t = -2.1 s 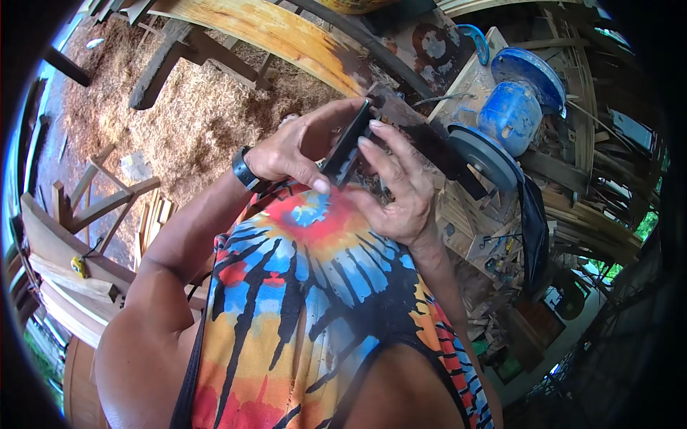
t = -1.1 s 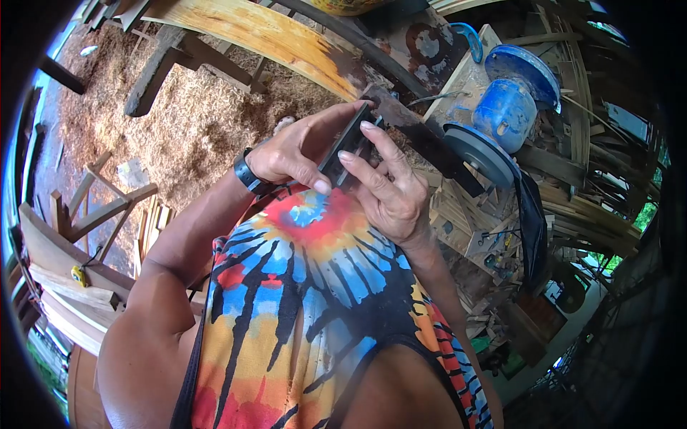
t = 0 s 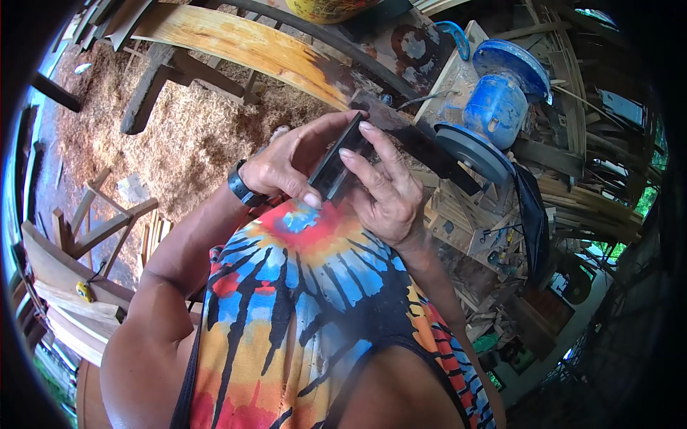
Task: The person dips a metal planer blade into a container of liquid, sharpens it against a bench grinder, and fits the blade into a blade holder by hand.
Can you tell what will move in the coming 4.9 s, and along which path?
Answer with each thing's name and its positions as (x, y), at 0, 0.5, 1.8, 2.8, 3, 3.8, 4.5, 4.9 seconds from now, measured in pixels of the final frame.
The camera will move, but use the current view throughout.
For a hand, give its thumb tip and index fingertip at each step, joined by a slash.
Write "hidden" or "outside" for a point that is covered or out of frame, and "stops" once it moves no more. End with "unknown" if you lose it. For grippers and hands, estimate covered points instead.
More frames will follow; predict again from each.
black blade holder with metal planer blade: (337, 160) (334, 164) (330, 166) (332, 174) (331, 173) (337, 176) outside outside
left hand: (316, 204)/(358, 117) (310, 205)/(361, 121) (288, 203)/(358, 121) (306, 205)/(363, 135) (304, 198)/(363, 133) (316, 187)/(365, 131) outside outside
right hand: (354, 178)/(345, 151) (354, 179)/(359, 132) (343, 184)/(368, 131) (355, 181)/(346, 134) (354, 182)/(346, 134) (342, 183)/(326, 147) (372, 175)/(398, 133) (393, 187)/(416, 154)

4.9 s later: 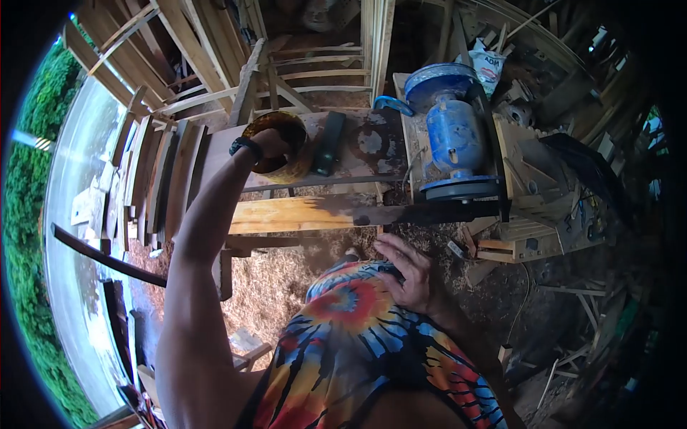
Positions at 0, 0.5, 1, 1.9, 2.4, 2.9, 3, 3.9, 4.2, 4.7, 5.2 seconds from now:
black blade holder with metal planer blade: (292, 137) (290, 143) (266, 135) (231, 92) (237, 123) (366, 215) (396, 237) (480, 234) (480, 230) (474, 216) (471, 209)
left hand: (288, 161)/(283, 152) (274, 160)/(278, 149) (251, 114)/(267, 119) (207, 68)/(244, 74) (246, 99)/(254, 109) (351, 212)/(371, 198) (389, 234)/(398, 220) (473, 244)/(457, 232) (475, 240)/(461, 232) (463, 228)/(456, 218) (453, 222)/(450, 212)
right hand: (382, 274)/(379, 245) (390, 277)/(388, 250) (382, 280)/(377, 253) (377, 282)/(372, 254) (382, 285)/(377, 257) (402, 275)/(405, 244) (413, 270)/(421, 244) (495, 245)/(504, 230) (491, 238)/(501, 229) (480, 226)/(492, 221) (481, 218)/(493, 214)

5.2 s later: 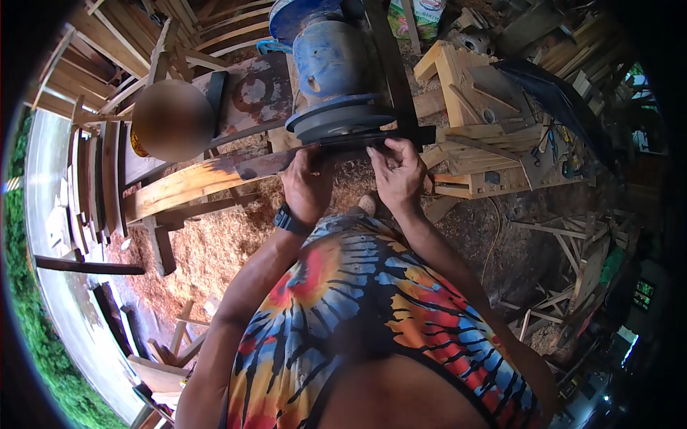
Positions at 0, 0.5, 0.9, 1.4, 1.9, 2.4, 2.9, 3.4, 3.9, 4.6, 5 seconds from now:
black blade holder with metal planer blade: (352, 142) (352, 137) (353, 135) (353, 132) (351, 132) (345, 133) (336, 136) (334, 138) (326, 137) (337, 137) (345, 134)
left hand: (329, 160)/(319, 150) (333, 153)/(323, 140) (335, 150)/(325, 144) (338, 148)/(327, 140) (334, 148)/(327, 138) (330, 146)/(315, 144) (325, 148)/(309, 146) (321, 149)/(305, 149) (317, 149)/(301, 149) (327, 148)/(311, 146) (333, 147)/(321, 142)
right hand: (371, 150)/(388, 144) (372, 143)/(387, 137) (373, 140)/(387, 134) (373, 137)/(387, 132) (372, 136)/(385, 131) (366, 136)/(380, 132) (358, 138)/(372, 134) (354, 141)/(366, 136) (347, 142)/(359, 136) (358, 140)/(371, 134) (365, 137)/(378, 132)

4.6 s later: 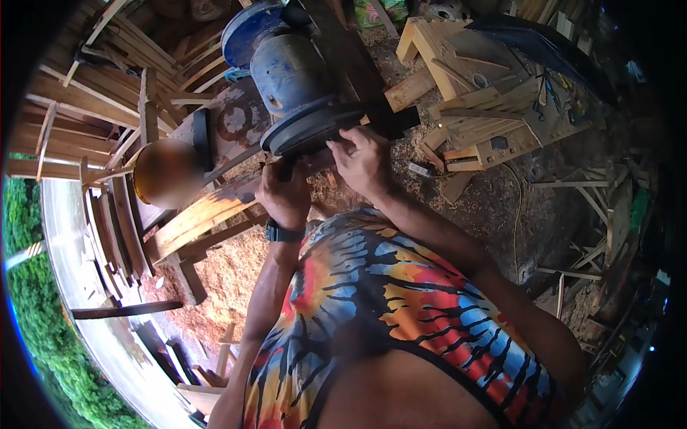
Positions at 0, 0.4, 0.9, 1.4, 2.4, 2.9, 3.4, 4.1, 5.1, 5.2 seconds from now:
black blade holder with metal planer blade: (310, 146) (317, 142) (310, 144) (311, 143) (334, 134) (340, 132) (332, 135) (319, 140) (304, 148) (303, 148)
left hand: (303, 159)/(289, 161) (308, 157)/(296, 156) (303, 158)/(290, 161) (288, 154)/(290, 160) (314, 141)/(316, 153) (317, 139)/(320, 150) (311, 142)/(313, 152) (296, 149)/(299, 157) (280, 158)/(284, 165) (280, 159)/(283, 168)
right hand: (331, 143)/(342, 134) (337, 139)/(348, 131) (331, 140)/(344, 134) (331, 140)/(345, 133) (358, 129)/(371, 123) (362, 127)/(375, 122) (355, 129)/(369, 123) (340, 136)/(353, 130) (324, 144)/(335, 136) (323, 146)/(333, 138)

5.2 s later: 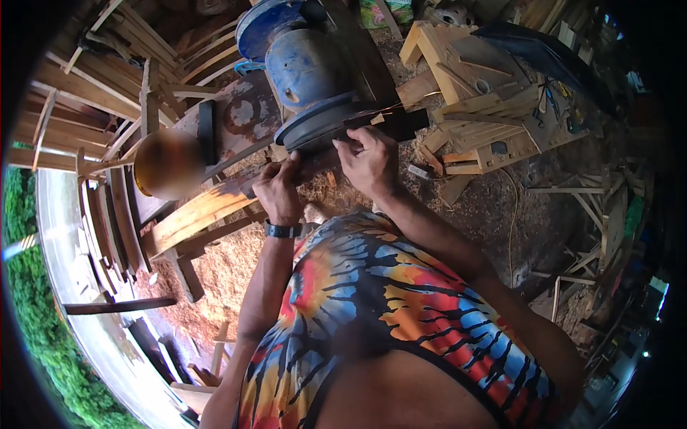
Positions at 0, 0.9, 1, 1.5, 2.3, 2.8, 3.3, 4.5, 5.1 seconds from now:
black blade holder with metal planer blade: (318, 144) (306, 146) (305, 146) (302, 147) (335, 134) (347, 130) (352, 127) (327, 138) (316, 142)
left hand: (293, 154)/(295, 162) (281, 159)/(285, 164) (280, 159)/(284, 166) (277, 160)/(282, 166) (311, 144)/(311, 154) (324, 138)/(324, 150) (329, 138)/(330, 146) (301, 148)/(302, 158) (289, 155)/(294, 162)
right hand: (338, 142)/(349, 135) (328, 146)/(338, 139) (327, 147)/(337, 140) (325, 148)/(335, 141) (358, 133)/(369, 128) (370, 127)/(381, 121) (375, 128)/(386, 123) (348, 135)/(361, 129) (337, 140)/(349, 133)

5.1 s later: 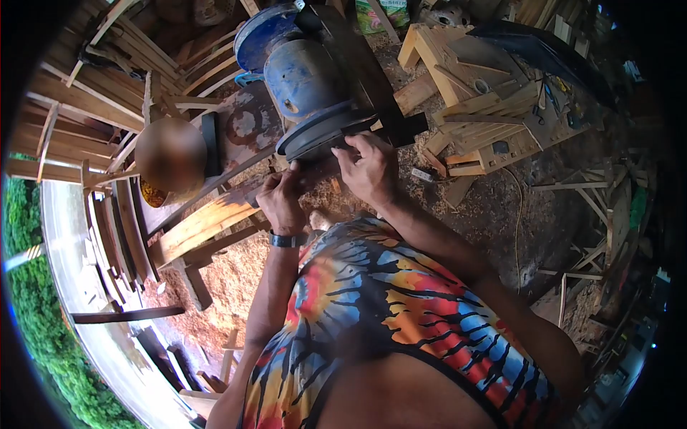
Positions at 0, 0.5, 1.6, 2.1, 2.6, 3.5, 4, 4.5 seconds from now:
black blade holder with metal planer blade: (317, 151) (305, 154) (322, 148) (330, 145) (338, 141) (350, 137) (337, 142) (332, 144)
left hand: (291, 164)/(296, 171) (282, 169)/(287, 175) (296, 162)/(298, 170) (306, 156)/(307, 167) (315, 152)/(317, 164) (327, 146)/(328, 158) (314, 151)/(315, 163) (308, 155)/(310, 164)
right hand: (336, 148)/(348, 141) (329, 154)/(337, 147) (341, 146)/(353, 139) (350, 143)/(362, 136) (359, 137)/(372, 131) (372, 132)/(383, 125) (359, 139)/(371, 134) (353, 141)/(366, 134)

